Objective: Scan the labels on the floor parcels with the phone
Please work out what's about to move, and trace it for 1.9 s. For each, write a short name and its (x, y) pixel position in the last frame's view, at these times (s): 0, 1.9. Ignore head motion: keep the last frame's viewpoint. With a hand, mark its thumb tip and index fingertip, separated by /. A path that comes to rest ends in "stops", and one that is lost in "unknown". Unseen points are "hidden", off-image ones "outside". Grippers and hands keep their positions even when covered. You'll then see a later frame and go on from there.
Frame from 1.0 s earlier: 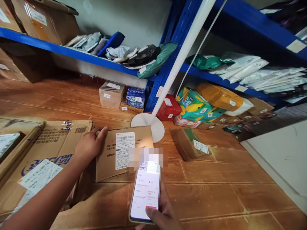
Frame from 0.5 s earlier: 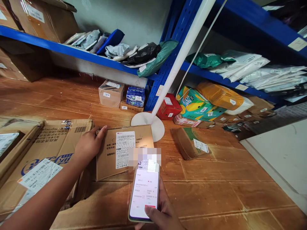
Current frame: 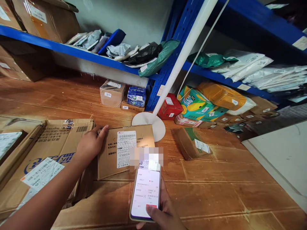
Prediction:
smartphone: (146, 190) outside
brown cardboard box with black print and white label: (125, 151) (97, 189)
left hand: (107, 126)/(104, 128) outside
right hand: (146, 209)/(149, 173) outside/(60, 207)

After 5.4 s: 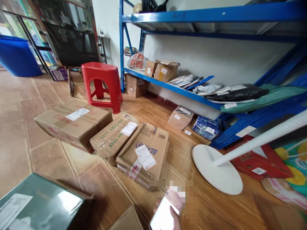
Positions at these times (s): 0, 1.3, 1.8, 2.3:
smartphone: hidden (183, 216) (158, 190) (150, 175)
brown cardboard box with black print and white label: (128, 222) hidden (60, 193) (60, 193)

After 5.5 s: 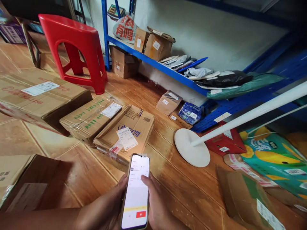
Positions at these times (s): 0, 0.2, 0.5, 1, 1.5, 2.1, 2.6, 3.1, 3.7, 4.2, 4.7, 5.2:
smartphone: (136, 192) (136, 194) (135, 197) (129, 200) (131, 201) (128, 202) stops
right hand: (140, 174)/(138, 172) (143, 177)/(138, 175) (134, 181)/(135, 174) (140, 187)/(135, 176) (135, 184)/(135, 173) (129, 201)/(130, 184) (128, 217)/(128, 187) (131, 209)/(128, 188) (143, 184)/(131, 192) (145, 182)/(132, 190) (144, 182)/(131, 190) (146, 182)/(136, 187)

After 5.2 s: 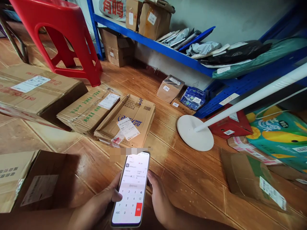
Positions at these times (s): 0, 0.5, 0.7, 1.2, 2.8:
smartphone: (131, 188) (130, 185) (129, 185) (130, 186) (144, 155)
left hand: (121, 198)/(133, 169) (120, 194)/(136, 167) (120, 194)/(137, 167) (119, 197)/(135, 165) (71, 112)/(64, 113)
right hand: (148, 169)/(140, 174) (139, 194)/(131, 182) (139, 192)/(131, 183) (141, 199)/(129, 178) (155, 153)/(144, 145)

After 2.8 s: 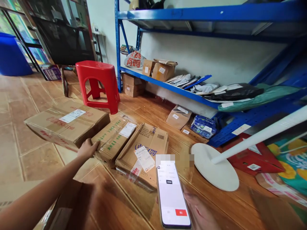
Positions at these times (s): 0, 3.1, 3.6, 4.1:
smartphone: (172, 193) (116, 142) (119, 144) (152, 145)
left hand: (98, 139)/(91, 139) (101, 148)/(95, 151) stops
right hand: (183, 191)/(169, 180) (112, 150)/(122, 134) (115, 152)/(127, 135) (147, 150)/(158, 141)

